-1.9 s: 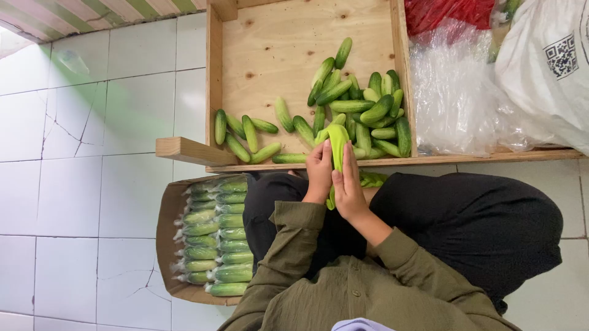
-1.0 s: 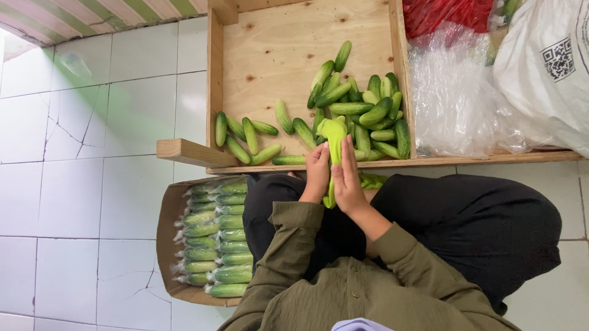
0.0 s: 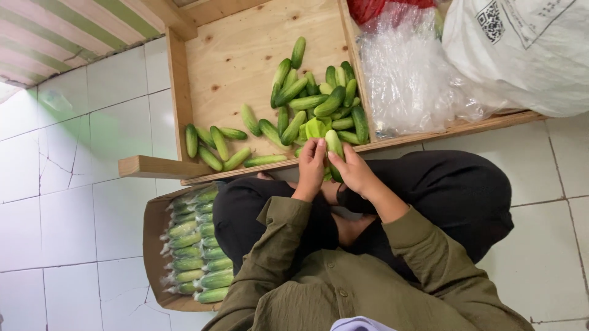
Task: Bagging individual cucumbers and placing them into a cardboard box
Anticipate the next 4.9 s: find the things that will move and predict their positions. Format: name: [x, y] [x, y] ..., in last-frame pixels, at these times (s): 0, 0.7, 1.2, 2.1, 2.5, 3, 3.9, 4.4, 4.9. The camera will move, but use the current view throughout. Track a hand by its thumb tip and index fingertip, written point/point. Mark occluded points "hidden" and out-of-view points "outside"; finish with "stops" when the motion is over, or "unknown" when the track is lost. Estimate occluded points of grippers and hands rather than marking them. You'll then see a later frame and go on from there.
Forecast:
green cucumber: [335, 147] [342, 156] [348, 150] [357, 146] [361, 146] [336, 170] [336, 189] [321, 197] [299, 205]
clear plastic bag: hidden hidden hidden [326, 139] [326, 174] [307, 184] [296, 199] [311, 206] [309, 216]
left hand: [320, 140]/[327, 144] [380, 126]/[387, 111] [378, 110]/[378, 113] [316, 181]/[321, 174] [277, 189]/[280, 178] [293, 163]/[295, 153] [311, 188]/[301, 177] [325, 216]/[317, 187] [321, 210]/[312, 196]
right hand: [331, 148]/[333, 144] [342, 157]/[342, 159] [346, 153]/[346, 152] [347, 140]/[349, 140] [338, 158]/[349, 147] [319, 186]/[324, 169] [334, 207]/[340, 178] [308, 214]/[313, 189] [300, 222]/[301, 193]

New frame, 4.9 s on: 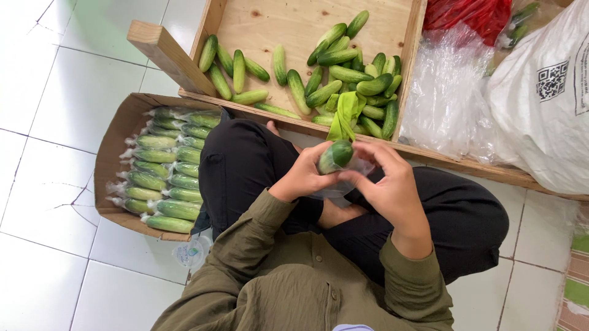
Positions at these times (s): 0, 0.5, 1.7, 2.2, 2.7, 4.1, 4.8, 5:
green cucumber: [335, 157] [328, 168] [304, 113] [315, 121] [320, 127] [305, 115] [306, 112] [316, 112]
clear plastic bag: [341, 173] [330, 167] [313, 78] [338, 86] [349, 92] [301, 71] [298, 71] [307, 71]
left hand: [348, 175]/[345, 157] [346, 180]/[348, 162] [320, 108]/[319, 99] [333, 125]/[332, 114] [337, 138]/[335, 127] [303, 95]/[319, 92] [282, 96]/[314, 91] [289, 100]/[317, 89]
right hand: [337, 172]/[352, 144] [338, 162]/[342, 169] [339, 141]/[343, 139] [332, 122]/[334, 110] [337, 120]/[342, 107] [331, 120]/[337, 114] [295, 136]/[307, 118] [302, 131]/[323, 116]

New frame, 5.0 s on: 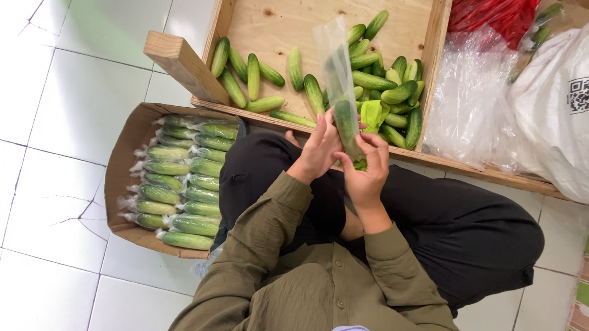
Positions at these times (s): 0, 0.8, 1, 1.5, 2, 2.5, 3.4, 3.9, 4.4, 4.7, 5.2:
green cucumber: [348, 131] [336, 152] [332, 155] [334, 175] [332, 189] [334, 188] [339, 198] [332, 196] [358, 187] [375, 181] [404, 170]
clear plastic bag: [340, 87] [329, 116] [325, 119] [350, 143] [364, 165] [358, 162] [367, 181] [370, 171] [378, 156] [376, 148] [403, 167]
left hand: [318, 117]/[346, 104] [339, 122]/[345, 112] [332, 115]/[342, 115] [356, 139]/[360, 153] [374, 171]/[368, 183] [368, 157]/[359, 174] [385, 179]/[369, 188] [380, 168]/[364, 180] [378, 167]/[376, 158] [367, 154]/[367, 145] [387, 132]/[383, 130]
right hand: [334, 151]/[357, 136] [342, 167]/[348, 156] [338, 170]/[344, 159] [358, 165]/[361, 138] [371, 138]/[376, 135] [404, 145]/[392, 113] [406, 159]/[410, 153] [414, 157]/[419, 151] [418, 148]/[426, 142] [413, 148]/[423, 143] [371, 141]/[373, 133]

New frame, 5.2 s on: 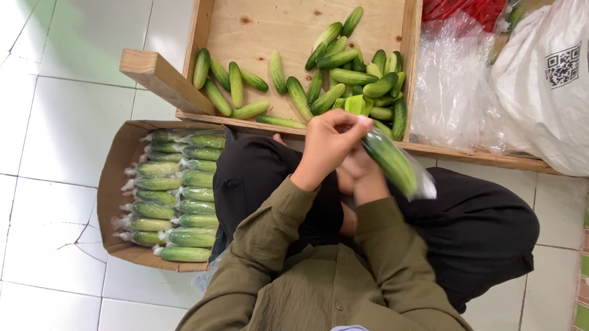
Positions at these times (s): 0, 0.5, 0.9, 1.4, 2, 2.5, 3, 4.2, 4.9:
green cucumber: [391, 161] [355, 140] [361, 135] [368, 129] [361, 150] [368, 150] [365, 155] hidden [347, 168]
clear plastic bag: [391, 158] [351, 136] [339, 126] [363, 127] [363, 142] [368, 144] [365, 147] [361, 146] [365, 151]
left hand: [370, 125]/[366, 123] [343, 123]/[338, 123] [344, 122]/[340, 121] [351, 125]/[349, 124] [370, 139]/[368, 131] [375, 148]/[370, 140] [369, 147]/[366, 143] [365, 143]/[370, 139] [376, 145]/[381, 131]
right hand: [358, 136]/[360, 128] [330, 143]/[330, 138] [334, 148]/[339, 145] [356, 134]/[356, 134] [375, 130]/[376, 136] [377, 133]/[371, 125] [369, 137]/[366, 133] [366, 140]/[368, 136] [395, 125]/[393, 134]

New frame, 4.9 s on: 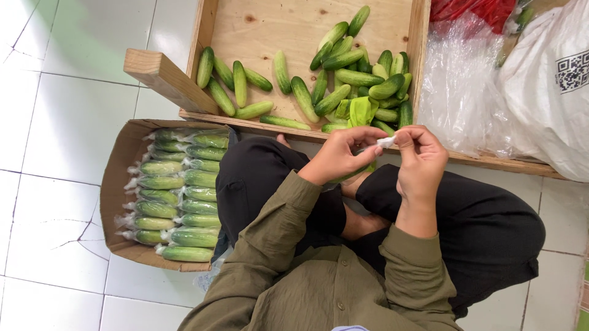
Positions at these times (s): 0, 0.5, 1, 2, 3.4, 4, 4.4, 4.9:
green cucumber: [350, 172] [346, 153] [337, 149] [336, 150] [195, 221] [198, 220] [192, 224] [200, 225]
clear plastic bag: [368, 154] [346, 147] [334, 140] [331, 142] [193, 221] [196, 220] [190, 223] [198, 224]
left hand: [380, 150]/[385, 135] [343, 117]/[351, 114] [327, 107]/[340, 122] [314, 109]/[327, 122] [176, 221]/[173, 217] [186, 221]/[185, 224] [179, 222]/[178, 224] [240, 160]/[238, 158]
right hand: [399, 129]/[397, 138] [376, 136]/[342, 133] [349, 143]/[338, 139] [340, 142]/[329, 155] [196, 232]/[195, 212] [202, 225]/[195, 213] [182, 225]/[175, 210] [317, 129]/[314, 122]

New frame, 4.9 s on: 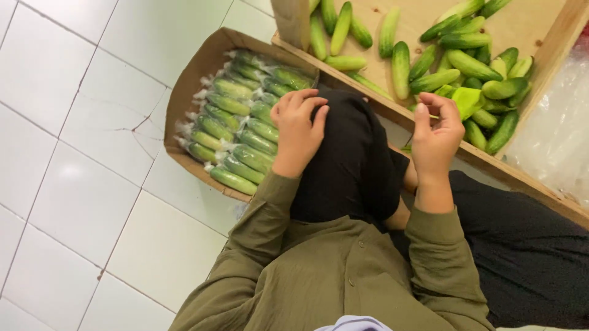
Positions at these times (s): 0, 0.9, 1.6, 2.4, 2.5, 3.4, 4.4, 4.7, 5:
lime green cloth: [463, 100] [463, 100] [454, 115] [529, 137] [528, 137] [485, 108] [482, 116] [498, 117] [477, 109]
pale green cucumber: hidden [426, 115] [426, 115] [432, 119] [431, 120] [492, 95] [488, 106] [490, 110] [491, 82]
left hand: [326, 107]/[325, 105] [425, 99]/[425, 83] [417, 102]/[412, 93] [429, 130]/[436, 117] [427, 127]/[435, 115] [483, 85]/[496, 84] [485, 98]/[489, 103] [491, 109]/[496, 109] [478, 65]/[487, 61]
right hand: [421, 104]/[422, 95] [424, 135]/[440, 118] [440, 135]/[455, 122] [551, 152]/[567, 153] [549, 149]/[565, 150] [477, 115]/[497, 89] [499, 106]/[520, 85] [534, 101]/[525, 93] [481, 116]/[507, 89]

